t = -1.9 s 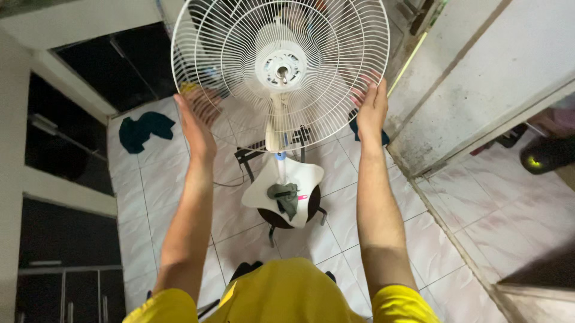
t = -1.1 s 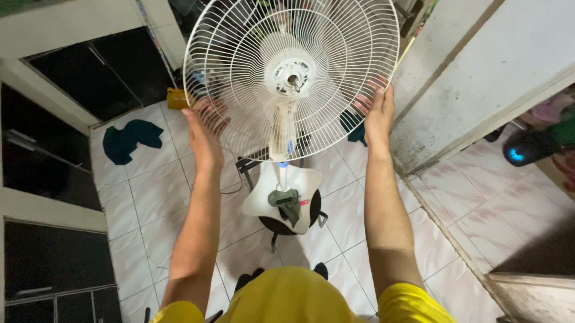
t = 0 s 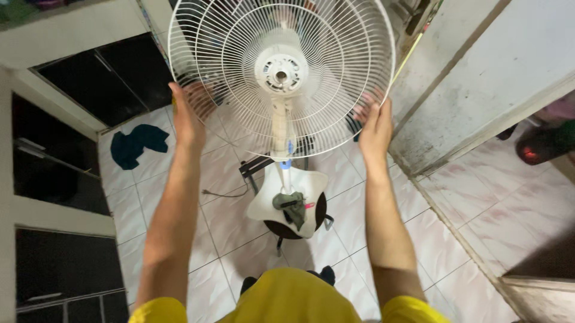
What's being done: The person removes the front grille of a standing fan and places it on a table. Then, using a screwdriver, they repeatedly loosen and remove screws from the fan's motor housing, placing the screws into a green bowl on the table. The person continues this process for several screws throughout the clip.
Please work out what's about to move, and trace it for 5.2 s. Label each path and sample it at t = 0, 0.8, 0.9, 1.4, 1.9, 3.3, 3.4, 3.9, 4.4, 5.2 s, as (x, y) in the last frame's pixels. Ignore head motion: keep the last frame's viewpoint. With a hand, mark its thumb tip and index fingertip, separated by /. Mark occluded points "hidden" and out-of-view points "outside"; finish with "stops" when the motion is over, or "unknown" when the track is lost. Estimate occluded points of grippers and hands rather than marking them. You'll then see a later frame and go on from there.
white wire fan grille: (281, 72) (302, 78) (293, 82) (294, 94) (315, 102) (424, 202) (425, 213) (451, 279) outside outside
left hand: (169, 86)/(201, 82) (192, 117)/(217, 103) (178, 106)/(208, 97) (164, 105)/(200, 96) (185, 145)/(202, 110) (320, 173)/(332, 164) (328, 179)/(338, 174) (392, 213)/(395, 202) (457, 258)/(462, 257) outside
right hand: (377, 102)/(376, 88) (395, 92)/(390, 81) (395, 105)/(389, 92) (406, 115)/(394, 104) (392, 131)/(383, 119) (524, 293)/(531, 276) (518, 303)/(531, 289) outside outside outside

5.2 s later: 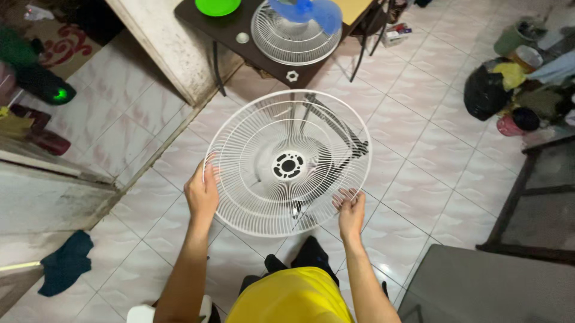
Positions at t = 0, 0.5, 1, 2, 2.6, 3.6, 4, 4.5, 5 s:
white wire fan grille: (287, 164) (341, 124) (364, 85) outside outside outside outside hidden hidden
left hand: (208, 166)/(211, 154) (263, 133)/(270, 127) (319, 65)/(316, 60) outside (319, 6)/(312, 10) (365, 69)/(351, 73) (420, 159)/(407, 166) (423, 243)/(431, 272) outside
right hand: (347, 197)/(352, 188) (428, 153)/(434, 143) (413, 114)/(413, 109) outside outside (363, 46)/(357, 46) (376, 107)/(364, 108) (349, 191)/(330, 190) (283, 281)/(271, 296)

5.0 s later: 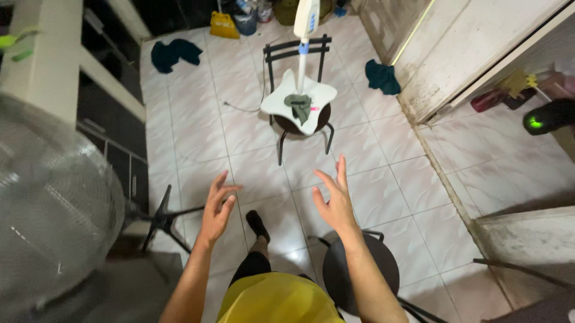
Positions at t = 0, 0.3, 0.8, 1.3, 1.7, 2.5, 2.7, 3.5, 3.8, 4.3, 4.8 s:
black-handled screwdriver: (299, 101) (299, 101) (299, 101) (299, 101) (303, 103) (328, 62) (341, 30) outside outside outside outside
left hand: (233, 197)/(237, 190) (231, 127)/(234, 117) (269, 78)/(272, 70) (268, 82)/(270, 85) (269, 73)/(273, 78) (261, 14)/(266, 18) outside outside outside stops
right hand: (317, 190)/(317, 174) (306, 140)/(317, 121) (322, 90)/(330, 79) (298, 96)/(298, 91) (295, 99)/(295, 95) (326, 51)/(330, 52) (323, 23)/(329, 19) outside outside outside outside

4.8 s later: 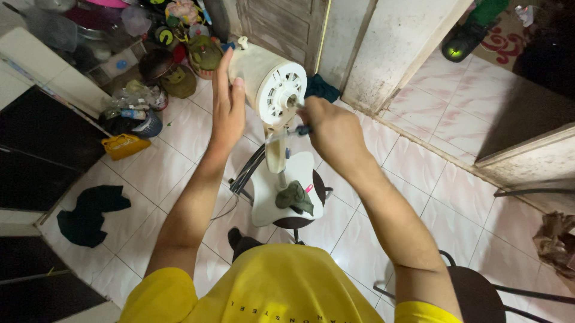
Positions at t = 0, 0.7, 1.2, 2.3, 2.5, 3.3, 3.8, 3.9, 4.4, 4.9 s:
left hand: (237, 81)/(230, 51) (269, 107)/(264, 66) (274, 111)/(263, 67) (277, 110)/(261, 69) (277, 110)/(261, 69) (281, 113)/(263, 71) (278, 112)/(263, 71) (277, 112)/(264, 72) (277, 116)/(266, 76) (274, 116)/(263, 76)
right hand: (303, 116)/(308, 111) (307, 148)/(305, 137) (305, 145)/(303, 132) (303, 141)/(306, 124) (303, 142)/(299, 123) (304, 139)/(309, 127) (294, 137)/(312, 141) (295, 142)/(316, 142) (301, 139)/(297, 150) (308, 135)/(304, 143)

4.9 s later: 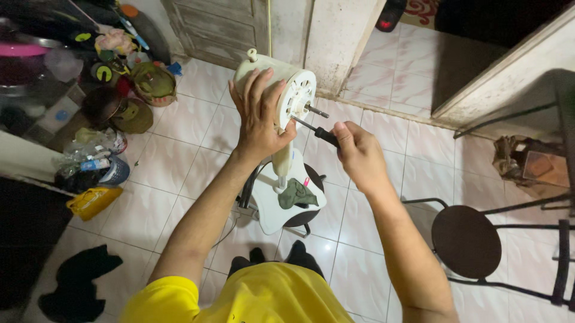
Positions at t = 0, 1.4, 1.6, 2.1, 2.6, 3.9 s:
right hand: (335, 127)/(330, 136) (332, 145)/(331, 137) (335, 135)/(339, 132) (332, 150)/(333, 134) (336, 151)/(335, 141) (338, 149)/(333, 139)

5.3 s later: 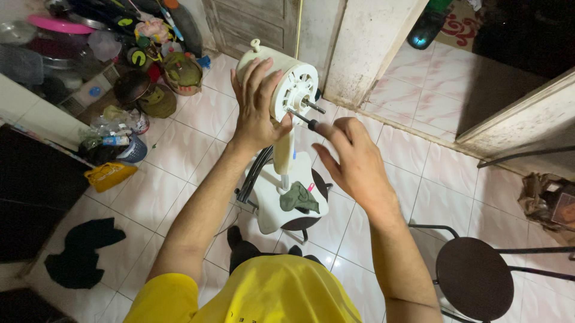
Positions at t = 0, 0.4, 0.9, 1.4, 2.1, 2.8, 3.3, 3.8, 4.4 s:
black-handled screwdriver: (314, 126) (318, 125) (319, 130) (319, 128) (320, 124) (317, 123) (317, 125) (319, 125) (340, 135)
left hand: (293, 113)/(278, 72) (294, 114)/(278, 73) (293, 115)/(278, 74) (292, 114)/(277, 73) (292, 114)/(276, 74) (292, 113)/(276, 71) (286, 119)/(278, 103) (281, 116)/(287, 104) (290, 110)/(284, 104)
right hand: (321, 146)/(324, 128) (331, 135)/(336, 131) (336, 128)/(338, 140) (338, 129)/(337, 137) (341, 119)/(340, 130) (332, 132)/(338, 129) (331, 131)/(339, 137) (328, 140)/(331, 125) (347, 145)/(352, 137)

